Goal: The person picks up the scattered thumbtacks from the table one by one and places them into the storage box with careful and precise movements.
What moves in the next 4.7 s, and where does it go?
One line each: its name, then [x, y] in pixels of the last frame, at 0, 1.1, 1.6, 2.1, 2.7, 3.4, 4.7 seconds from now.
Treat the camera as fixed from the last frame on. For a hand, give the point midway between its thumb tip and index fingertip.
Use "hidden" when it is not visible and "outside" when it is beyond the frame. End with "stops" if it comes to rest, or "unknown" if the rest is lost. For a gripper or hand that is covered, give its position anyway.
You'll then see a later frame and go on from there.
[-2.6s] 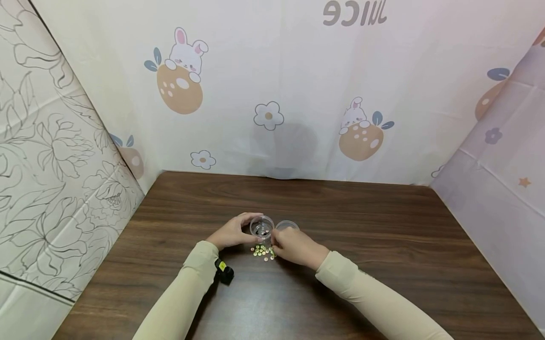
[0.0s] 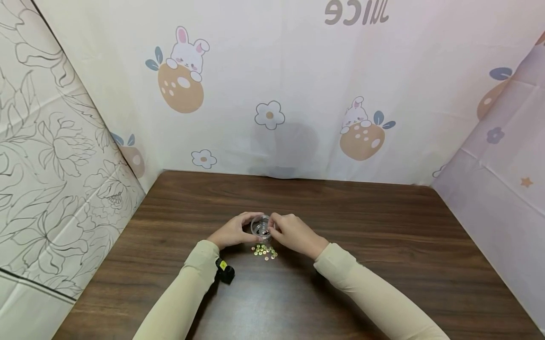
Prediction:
gold thumbtack: [276, 254] [276, 254] [276, 254] [276, 254] [275, 254] [276, 252] [269, 227]

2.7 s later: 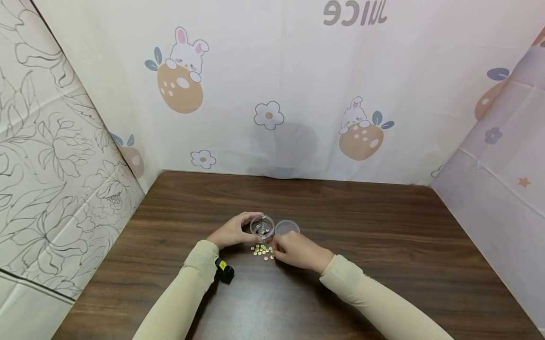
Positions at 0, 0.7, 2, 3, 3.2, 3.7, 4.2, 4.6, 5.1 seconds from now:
gold thumbtack: [274, 254] [275, 251] [269, 227] hidden hidden hidden hidden hidden hidden
right hand: [282, 253] [284, 249] [278, 229] [278, 232] [278, 234] [279, 254] stops

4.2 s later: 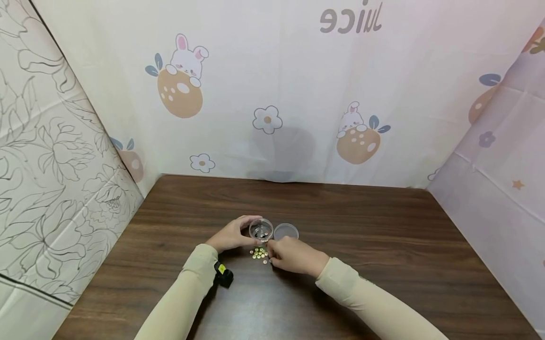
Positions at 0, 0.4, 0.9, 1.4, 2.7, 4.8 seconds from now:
gold thumbtack: [271, 259] [270, 259] [271, 258] [270, 251] [269, 231] hidden
right hand: [280, 260] [279, 261] [280, 258] [279, 252] [278, 232] [280, 246]

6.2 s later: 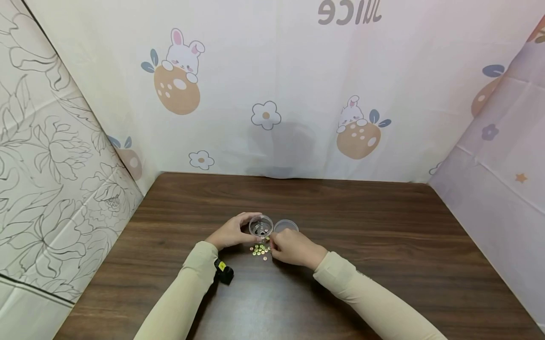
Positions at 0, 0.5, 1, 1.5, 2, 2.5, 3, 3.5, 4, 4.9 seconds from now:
gold thumbtack: [271, 250] [271, 249] [270, 245] [270, 235] [268, 228] [266, 227] [266, 227] hidden hidden hidden
right hand: [282, 251] [283, 251] [281, 247] [279, 238] [277, 230] stops

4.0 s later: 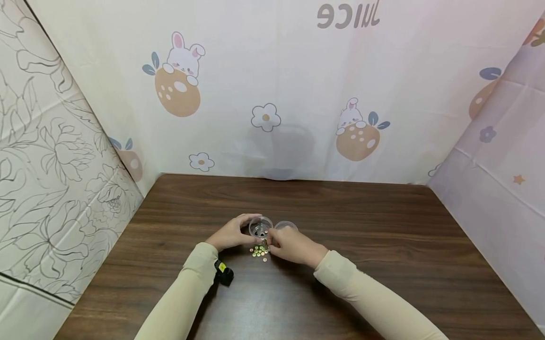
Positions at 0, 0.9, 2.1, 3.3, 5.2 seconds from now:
gold thumbtack: [269, 249] [269, 249] [269, 246] [269, 229] hidden
right hand: [277, 248] [278, 248] [279, 246] [278, 232] unknown

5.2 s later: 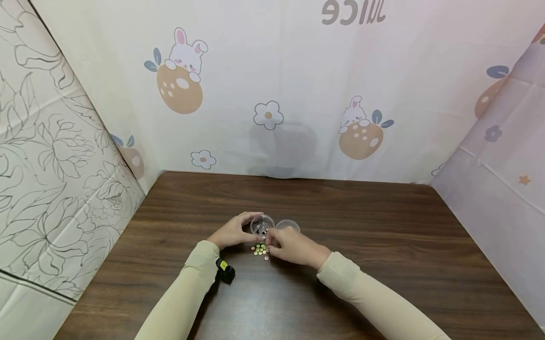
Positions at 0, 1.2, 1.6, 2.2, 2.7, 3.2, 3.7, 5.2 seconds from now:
gold thumbtack: [267, 258] [266, 258] [266, 257] [266, 245] [267, 235] [270, 229] [268, 226] hidden

